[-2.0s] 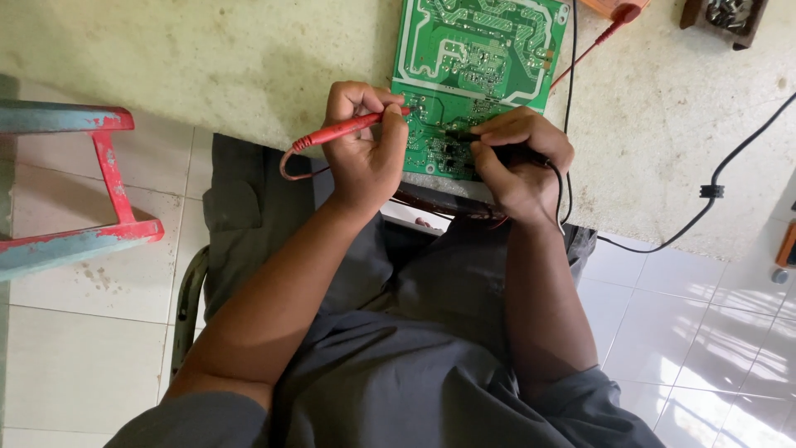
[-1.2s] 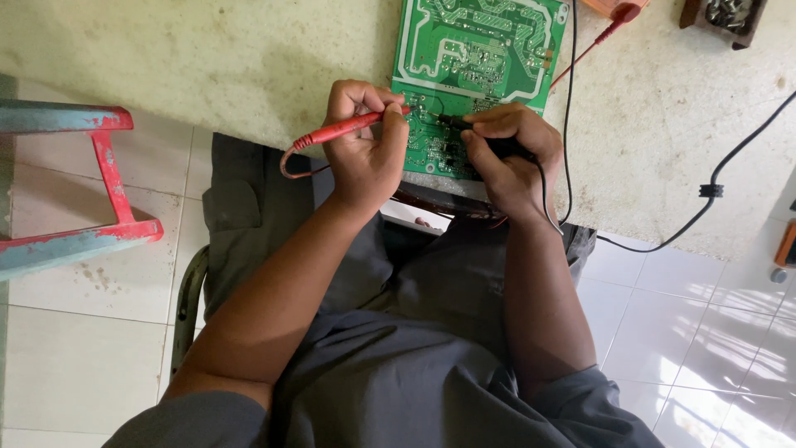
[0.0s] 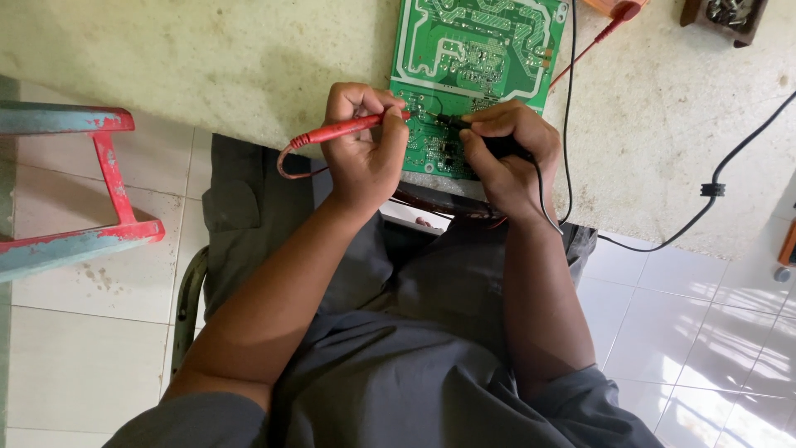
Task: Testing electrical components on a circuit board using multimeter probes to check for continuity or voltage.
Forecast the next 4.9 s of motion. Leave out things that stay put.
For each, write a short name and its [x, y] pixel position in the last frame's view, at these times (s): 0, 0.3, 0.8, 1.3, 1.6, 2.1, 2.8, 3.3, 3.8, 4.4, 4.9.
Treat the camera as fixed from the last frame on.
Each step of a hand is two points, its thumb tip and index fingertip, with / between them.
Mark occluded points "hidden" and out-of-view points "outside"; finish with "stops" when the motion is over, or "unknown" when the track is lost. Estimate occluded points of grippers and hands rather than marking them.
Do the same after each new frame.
red multimeter probe: [350, 127] [350, 127] [350, 124] [350, 124] [349, 123] [347, 124] [356, 119] [357, 120] [342, 103] [317, 74] [316, 74]
left hand: [392, 109]/[382, 111] [391, 110]/[381, 112] [390, 108]/[380, 111] [392, 107]/[382, 111] [392, 108]/[381, 112] [387, 105]/[375, 104] [397, 100]/[387, 99] [397, 101]/[387, 101] [390, 90]/[377, 91] [367, 84]/[357, 78] [363, 86]/[353, 77]

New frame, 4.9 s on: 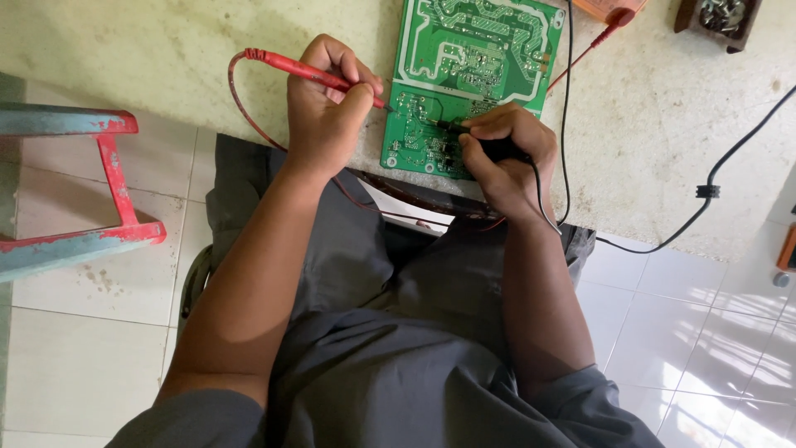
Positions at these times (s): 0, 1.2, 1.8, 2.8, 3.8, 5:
red multimeter probe: [320, 77] [312, 74] [318, 78] [321, 78] [316, 78] [343, 65]
black multimeter probe: [488, 143] [488, 143] [488, 143] [485, 142] [477, 127] [460, 134]
left hand: [365, 89]/[356, 80] [363, 75]/[347, 72] [368, 74]/[354, 75] [370, 78]/[359, 77] [361, 73]/[348, 77] [374, 84]/[367, 78]
right hand: [463, 134]/[478, 142] [463, 134]/[479, 141] [463, 135]/[478, 140] [465, 135]/[475, 136] [452, 124]/[463, 126] [443, 140]/[440, 133]

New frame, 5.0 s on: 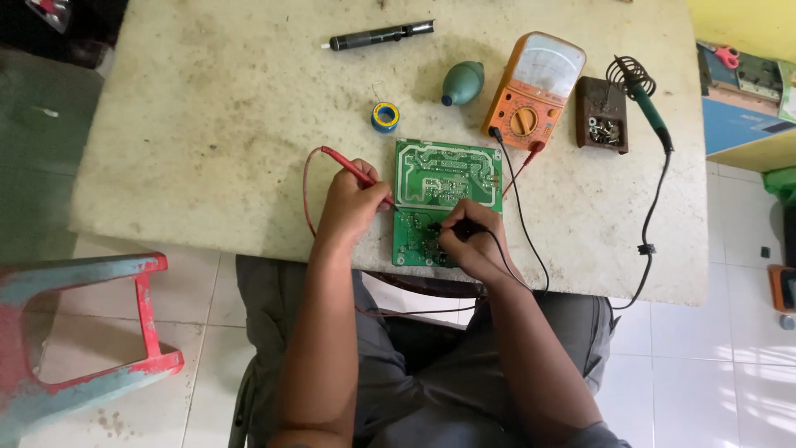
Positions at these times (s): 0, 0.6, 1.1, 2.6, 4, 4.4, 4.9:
red multimeter probe: [358, 174] [379, 166] [387, 161] [383, 142] [372, 141] stops
black multimeter probe: [463, 228] [537, 247] [498, 231] [483, 217] stops
left hand: [385, 189]/[379, 183] [420, 193]/[415, 180] [429, 190]/[422, 175] [425, 171]/[417, 160] [418, 172]/[404, 160] stops
right hand: [448, 232]/[445, 227] [516, 240]/[534, 252] [469, 221]/[483, 229] [454, 207]/[465, 217] stops

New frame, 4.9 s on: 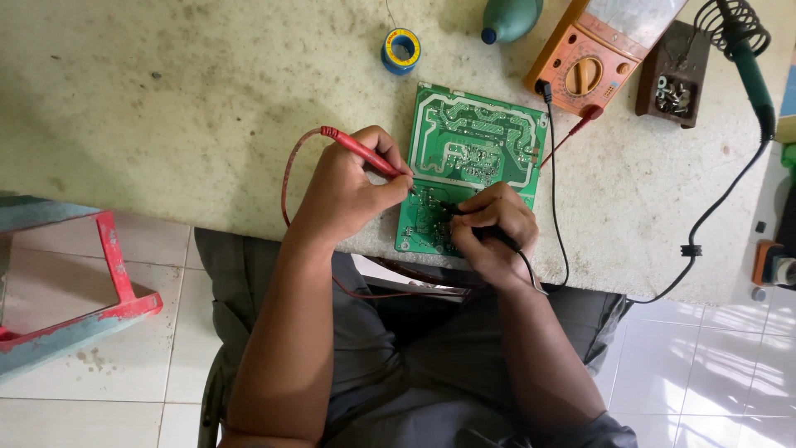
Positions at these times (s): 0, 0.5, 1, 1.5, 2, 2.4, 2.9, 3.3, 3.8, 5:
left hand: [412, 181]/[400, 171] [411, 183]/[399, 172] [410, 183]/[400, 170] [413, 189]/[400, 176] [416, 191]/[403, 178] [416, 188]/[402, 177] [415, 188]/[403, 178] [415, 189]/[403, 177] [414, 195]/[405, 181] [413, 197]/[405, 181]

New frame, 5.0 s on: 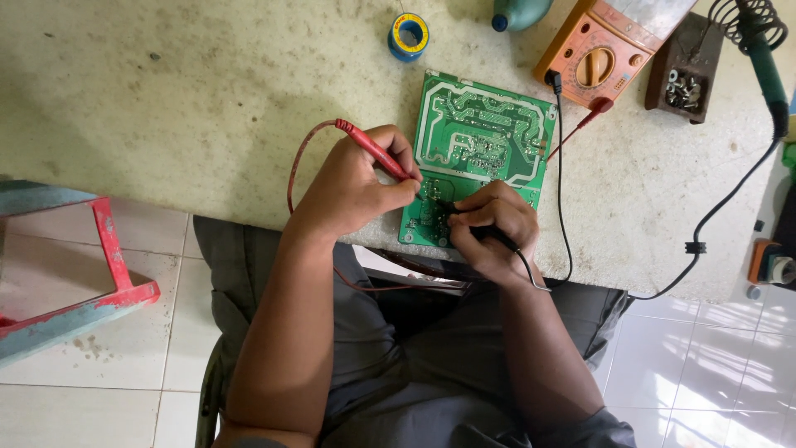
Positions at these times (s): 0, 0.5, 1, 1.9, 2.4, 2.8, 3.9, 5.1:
right hand: [451, 214]/[461, 225] [451, 217]/[461, 228] [450, 216]/[461, 228] [450, 216]/[461, 228] [450, 216]/[461, 228] [462, 218]/[476, 226] stops

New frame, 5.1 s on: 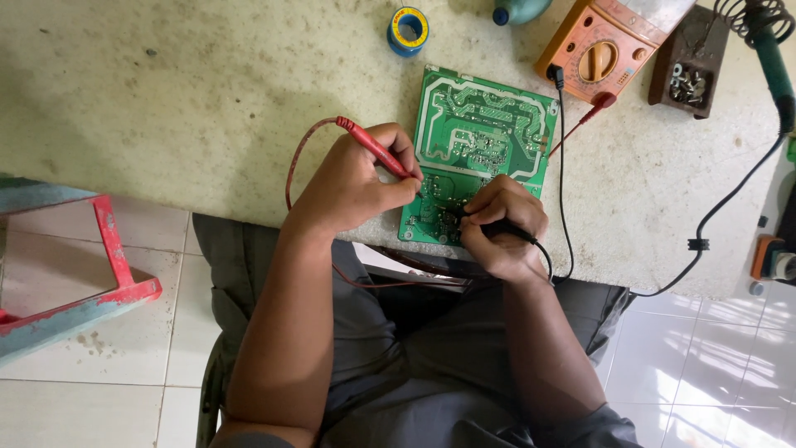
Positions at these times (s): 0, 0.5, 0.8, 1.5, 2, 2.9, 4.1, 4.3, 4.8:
left hand: [421, 190]/[413, 176] [420, 191]/[413, 177] [418, 192]/[413, 178] [428, 180]/[421, 167] stops
right hand: [464, 216]/[477, 228] [481, 212]/[494, 224] [479, 214]/[493, 224] [479, 214]/[492, 223] [480, 214]/[491, 223] [479, 215]/[491, 225] [460, 210]/[470, 222] stops

